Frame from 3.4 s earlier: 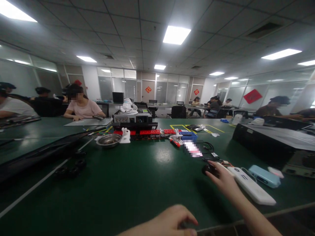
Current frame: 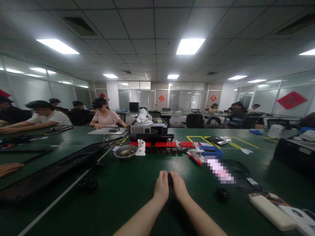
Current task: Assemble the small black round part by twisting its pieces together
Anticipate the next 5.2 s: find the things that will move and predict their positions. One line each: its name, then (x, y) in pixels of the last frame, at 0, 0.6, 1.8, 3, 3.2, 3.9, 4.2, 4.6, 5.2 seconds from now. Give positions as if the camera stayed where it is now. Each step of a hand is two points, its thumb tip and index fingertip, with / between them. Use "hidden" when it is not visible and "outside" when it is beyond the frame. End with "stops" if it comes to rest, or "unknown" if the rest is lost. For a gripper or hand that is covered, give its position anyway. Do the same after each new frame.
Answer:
small black round twist-together part: (170, 179) (171, 179) (160, 187) (164, 192) (165, 192) (161, 189) (159, 189) (161, 189) (153, 184)
left hand: (167, 173)/(169, 174) (165, 173)/(170, 179) (157, 181)/(160, 182) (161, 187)/(160, 192) (160, 186)/(161, 190) (156, 181)/(160, 186) (157, 181)/(158, 185) (162, 189)/(163, 189) (151, 176)/(154, 182)
right hand: (172, 172)/(171, 181) (169, 180)/(168, 177) (172, 177)/(169, 182) (163, 198)/(163, 187) (164, 202)/(164, 180) (165, 197)/(162, 183) (163, 198)/(162, 177) (163, 191)/(162, 189) (163, 195)/(164, 181)

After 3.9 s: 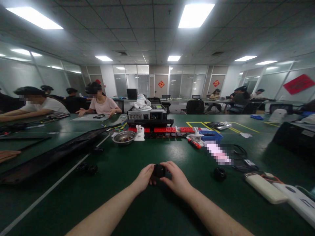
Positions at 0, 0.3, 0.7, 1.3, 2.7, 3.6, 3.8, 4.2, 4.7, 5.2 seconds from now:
small black round twist-together part: (159, 171) (158, 170) (159, 171) (151, 167) (156, 172) (158, 174) (160, 175) (158, 173) (160, 175) (157, 171)
left hand: (155, 164)/(159, 168) (155, 164)/(157, 167) (161, 171)/(161, 171) (150, 160)/(153, 164) (161, 172)/(159, 168) (163, 177)/(161, 167) (165, 182)/(162, 167) (159, 168)/(162, 171) (165, 182)/(162, 170) (162, 172)/(160, 167)
right hand: (163, 178)/(160, 165) (162, 178)/(160, 160) (162, 173)/(160, 171) (162, 176)/(163, 163) (170, 161)/(167, 165) (166, 164)/(165, 167) (165, 164)/(162, 176) (162, 176)/(158, 163) (165, 166)/(166, 179) (164, 168)/(163, 169)

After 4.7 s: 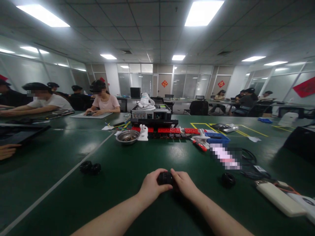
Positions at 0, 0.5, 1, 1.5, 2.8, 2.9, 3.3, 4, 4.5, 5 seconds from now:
left hand: (171, 186)/(168, 173) (167, 176)/(165, 169) (165, 172)/(165, 170) (171, 185)/(169, 173) (168, 176)/(166, 169) (169, 179)/(166, 169) (165, 171)/(165, 169) (164, 174)/(162, 164) (168, 177)/(164, 167) (165, 174)/(165, 173)
right hand: (171, 169)/(172, 183) (170, 171)/(168, 172) (167, 179)/(168, 177) (170, 170)/(170, 182) (169, 174)/(168, 175) (171, 170)/(169, 182) (166, 183)/(164, 174) (167, 179)/(167, 179) (171, 168)/(172, 180) (168, 182)/(166, 175)

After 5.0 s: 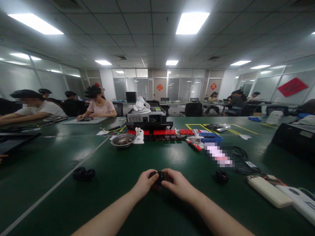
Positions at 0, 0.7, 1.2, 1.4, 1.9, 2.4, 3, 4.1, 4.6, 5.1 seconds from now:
left hand: (160, 174)/(160, 174) (164, 181)/(162, 171) (166, 188)/(164, 173) (166, 189)/(165, 173) (165, 183)/(162, 173) (165, 187)/(163, 173) (165, 190)/(164, 174) (161, 175)/(163, 178) (165, 186)/(164, 177) (165, 185)/(164, 176)
right hand: (163, 182)/(161, 176) (164, 173)/(166, 183) (167, 167)/(169, 183) (165, 170)/(169, 184) (166, 168)/(164, 170) (164, 174)/(167, 181) (165, 171)/(167, 183) (164, 180)/(160, 177) unknown

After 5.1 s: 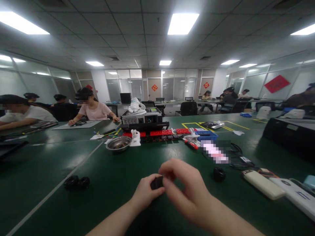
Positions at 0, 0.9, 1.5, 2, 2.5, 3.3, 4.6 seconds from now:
left hand: (164, 188)/(163, 179) (160, 176)/(159, 175) (160, 177)/(160, 179) (164, 191)/(161, 174) (160, 177)/(159, 176) (158, 174)/(159, 180) (165, 192)/(164, 177)
right hand: (167, 182)/(160, 176) (163, 186)/(161, 166) (163, 188)/(161, 177) (164, 173)/(166, 186) (162, 183)/(163, 175) (165, 190)/(160, 177) (164, 173)/(164, 185)

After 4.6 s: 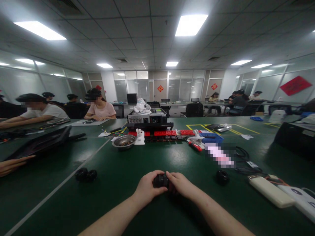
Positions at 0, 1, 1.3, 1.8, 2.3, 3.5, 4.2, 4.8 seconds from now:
left hand: (166, 189)/(165, 175) (164, 185)/(163, 171) (162, 177)/(162, 174) (164, 187)/(163, 171) (162, 176)/(161, 173) (163, 185)/(162, 170) (164, 184)/(162, 171) (162, 176)/(161, 174)
right hand: (166, 171)/(166, 183) (165, 170)/(166, 181) (164, 184)/(163, 175) (165, 172)/(167, 184) (163, 183)/(163, 169) (168, 167)/(165, 180) (166, 170)/(164, 176) (163, 183)/(162, 172)

